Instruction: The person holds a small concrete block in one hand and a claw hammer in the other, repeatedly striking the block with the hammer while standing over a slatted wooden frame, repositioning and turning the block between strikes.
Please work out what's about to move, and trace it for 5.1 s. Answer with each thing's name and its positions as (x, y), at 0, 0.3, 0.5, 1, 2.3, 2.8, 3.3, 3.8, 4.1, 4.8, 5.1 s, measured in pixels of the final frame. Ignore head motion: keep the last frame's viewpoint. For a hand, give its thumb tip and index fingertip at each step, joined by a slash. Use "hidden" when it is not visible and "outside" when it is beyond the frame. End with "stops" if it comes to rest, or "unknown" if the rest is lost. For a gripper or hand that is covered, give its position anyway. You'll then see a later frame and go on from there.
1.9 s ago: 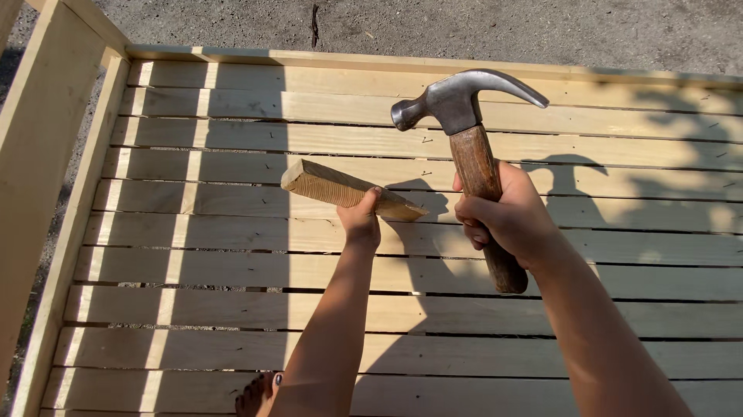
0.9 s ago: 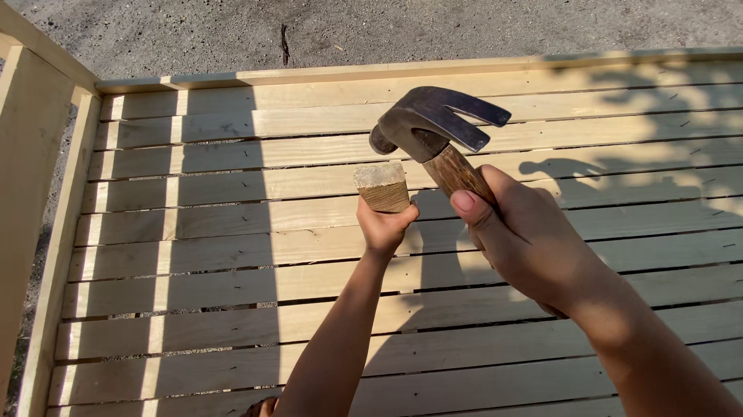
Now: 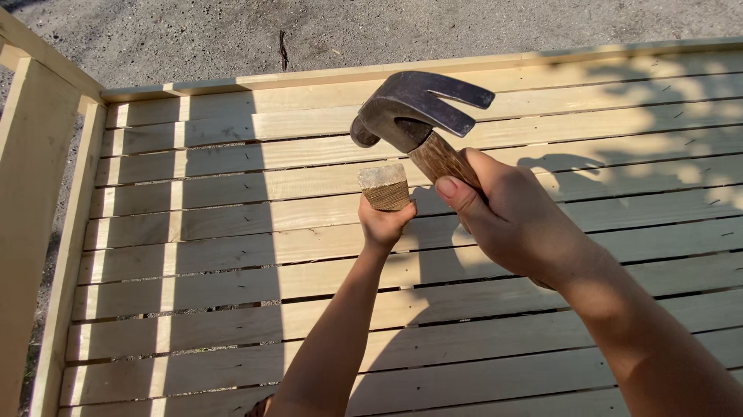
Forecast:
rectangular wooden block with tapered end: (384, 189) (388, 190) (377, 191) (337, 210) (341, 192) (346, 216) (350, 227) (362, 222) (356, 218) (364, 219) (359, 230)
claw hammer with wooden handle: (443, 164) (466, 172) (494, 173) (473, 202) (422, 254) (426, 267) (432, 254) (449, 234) (440, 223) (512, 179) (454, 238)
left hand: (415, 202)/(398, 185) (423, 203)/(381, 177) (409, 191)/(377, 189) (356, 212)/(332, 207) (371, 191)/(341, 189) (379, 214)/(346, 211) (382, 221)/(349, 218) (389, 217)/(353, 213) (395, 218)/(363, 203) (389, 229)/(356, 219) (361, 238)/(355, 220)
right hand: (431, 186)/(457, 202) (466, 176)/(473, 203) (495, 172)/(485, 197) (478, 188)/(462, 213) (432, 235)/(414, 257) (434, 244)/(417, 267) (449, 236)/(426, 253) (457, 227)/(441, 249) (421, 228)/(419, 217) (516, 188)/(497, 204) (446, 235)/(449, 253)

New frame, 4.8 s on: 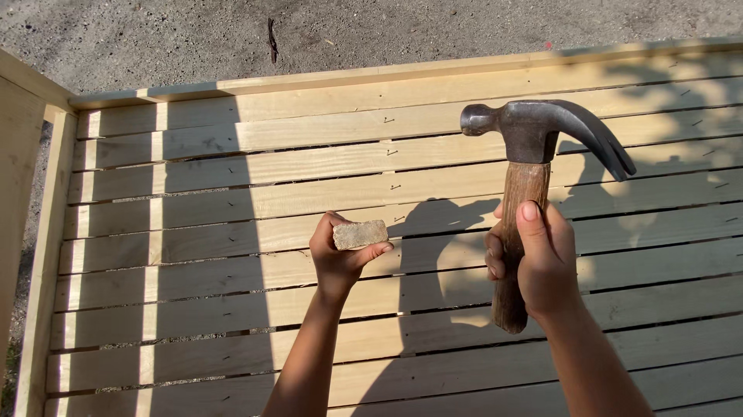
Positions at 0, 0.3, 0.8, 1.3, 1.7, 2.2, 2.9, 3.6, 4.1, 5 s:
rectangular wooden block with tapered end: (360, 235) (356, 244) (350, 252) (368, 241) (373, 232) (374, 223) (414, 223) (445, 170) (320, 180) (341, 203)
claw hammer with wooden handle: (524, 199) (457, 252) (428, 260) (426, 254) (451, 231) (425, 245) (439, 255) (441, 252) (445, 256) (432, 215)
left hand: (387, 246)/(352, 235) (358, 253)/(351, 234) (355, 258)/(350, 240) (362, 253)/(354, 240) (364, 246)/(356, 237) (368, 240)/(359, 229) (411, 242)/(394, 222) (416, 197)/(404, 180) (339, 203)/(334, 191) (345, 214)/(333, 202)
right hand: (529, 211)/(506, 225) (449, 250)/(451, 267) (418, 259)/(426, 271) (419, 248)/(429, 255) (432, 240)/(437, 234) (421, 244)/(431, 253) (439, 242)/(434, 260) (444, 240)/(435, 261) (449, 246)/(437, 263) (423, 245)/(421, 216)

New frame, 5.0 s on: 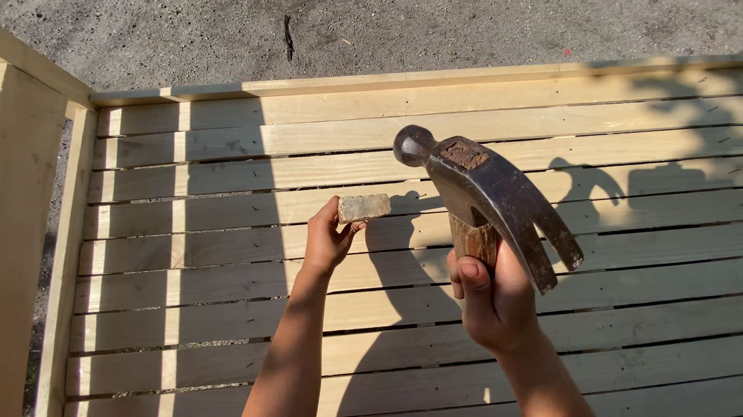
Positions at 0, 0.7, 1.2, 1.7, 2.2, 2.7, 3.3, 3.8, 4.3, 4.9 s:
rectangular wooden block with tapered end: (363, 208) (346, 231) (364, 228) (361, 225) (367, 213) (385, 209) (324, 153) (322, 149) (334, 152) (335, 159)
claw hammer with wooden handle: (475, 232) (393, 297) (483, 224) (480, 207) (452, 242) (448, 212) (472, 213) (480, 191) (463, 197) (462, 190)
left hand: (366, 220)/(355, 208) (354, 238)/(358, 222) (357, 232)/(354, 221) (360, 231)/(355, 220) (370, 223)/(355, 215) (380, 226)/(364, 214) (354, 160)/(344, 154) (350, 163)/(346, 161) (359, 163)/(347, 155) (361, 165)/(346, 157)
right hand: (467, 263)/(461, 232) (393, 306)/(393, 280) (469, 238)/(468, 243) (468, 217)/(465, 226) (437, 245)/(442, 251) (443, 212)/(456, 231) (452, 201)/(469, 220) (470, 190)/(473, 206) (453, 194)/(456, 208) (454, 195)/(458, 204)

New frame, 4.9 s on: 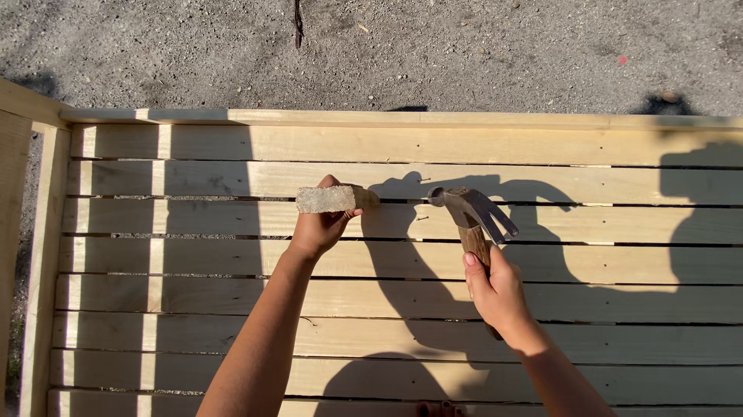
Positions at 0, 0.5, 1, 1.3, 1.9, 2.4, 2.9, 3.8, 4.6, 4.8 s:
rectangular wooden block with tapered end: (336, 199) (338, 195) (355, 188) (364, 200) (362, 193) (347, 193) (358, 190) (316, 172) (364, 187) (358, 187)
claw hammer with wooden handle: (476, 249) (467, 253) (481, 187) (440, 226) (495, 253) (461, 244) (541, 236) (581, 234) (535, 256) (450, 243)
left hand: (365, 208)/(349, 197) (366, 207)/(349, 197) (372, 205)/(363, 191) (373, 205)/(357, 195) (374, 207)/(359, 195) (368, 208)/(358, 195) (373, 204)/(363, 191) (352, 196)/(346, 183) (370, 203)/(355, 189) (373, 202)/(360, 187)
right hand: (466, 255)/(470, 263) (458, 262)/(461, 245) (485, 181)/(462, 193) (447, 244)/(454, 219) (483, 270)/(485, 242) (454, 258)/(457, 243) (531, 269)/(519, 238) (568, 280)/(547, 238) (527, 296)/(505, 234) (446, 263)/(447, 228)

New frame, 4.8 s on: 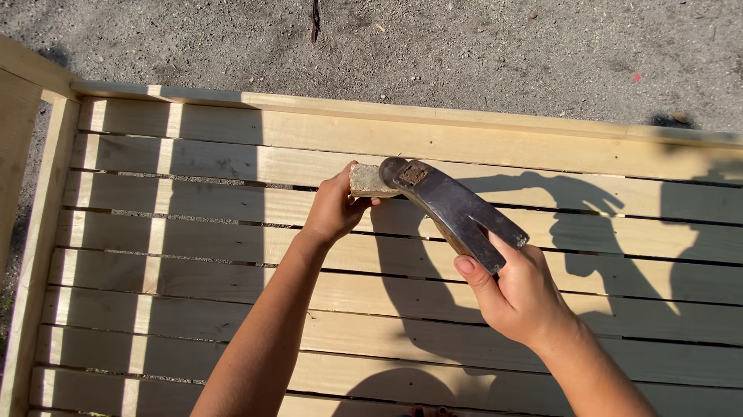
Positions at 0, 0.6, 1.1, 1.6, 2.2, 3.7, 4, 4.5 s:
rectangular wooden block with tapered end: (368, 181) (382, 180) (382, 178) (380, 175) (340, 116) (396, 135) (397, 144) (384, 161)
claw hammer with wooden handle: (464, 237) (518, 243) (472, 241) (460, 246) (492, 238) (483, 147) (544, 162) (465, 208)
left hand: (382, 196)/(370, 180) (381, 195)/(366, 176) (382, 194)/(364, 176) (379, 195)/(375, 172) (368, 130)/(368, 116) (398, 152)/(387, 123) (399, 159)/(382, 141) (390, 170)/(381, 161)
right hand: (460, 257)/(461, 223) (517, 271)/(497, 235) (464, 241)/(469, 251) (452, 255)/(463, 257) (492, 230)/(482, 247) (482, 160)/(488, 189) (547, 180)/(523, 188) (460, 214)/(466, 216)

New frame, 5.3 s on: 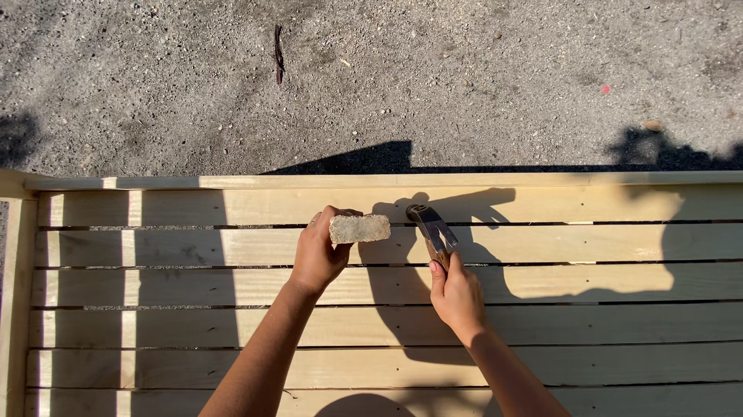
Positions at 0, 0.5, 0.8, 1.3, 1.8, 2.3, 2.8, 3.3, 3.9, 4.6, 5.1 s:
rectangular wooden block with tapered end: (359, 229) (362, 219) (364, 213) (367, 211) (369, 207) (375, 180) (314, 203) (323, 199) (337, 206) (182, 245) (120, 202)
claw hammer with wooden handle: (441, 255) (441, 250) (447, 276) (432, 275) (431, 260) (435, 260) (476, 242) (437, 247) (439, 246) (429, 200) (387, 229)
left hand: (352, 232)/(350, 217) (356, 227)/(346, 216) (360, 223)/(344, 213) (364, 220)/(344, 210) (367, 216)/(347, 202) (378, 206)/(362, 170) (333, 225)/(322, 206) (335, 227)/(314, 200) (342, 225)/(319, 210) (225, 243)/(208, 230) (161, 208)/(142, 192)
right hand: (433, 262)/(443, 260) (436, 258)/(445, 263) (436, 290)/(440, 286) (433, 273)/(436, 279) (424, 263)/(434, 267) (431, 268)/(442, 272) (471, 242)/(464, 250) (430, 239)/(434, 259) (427, 244)/(439, 255) (419, 195)/(433, 205) (366, 217)/(385, 241)

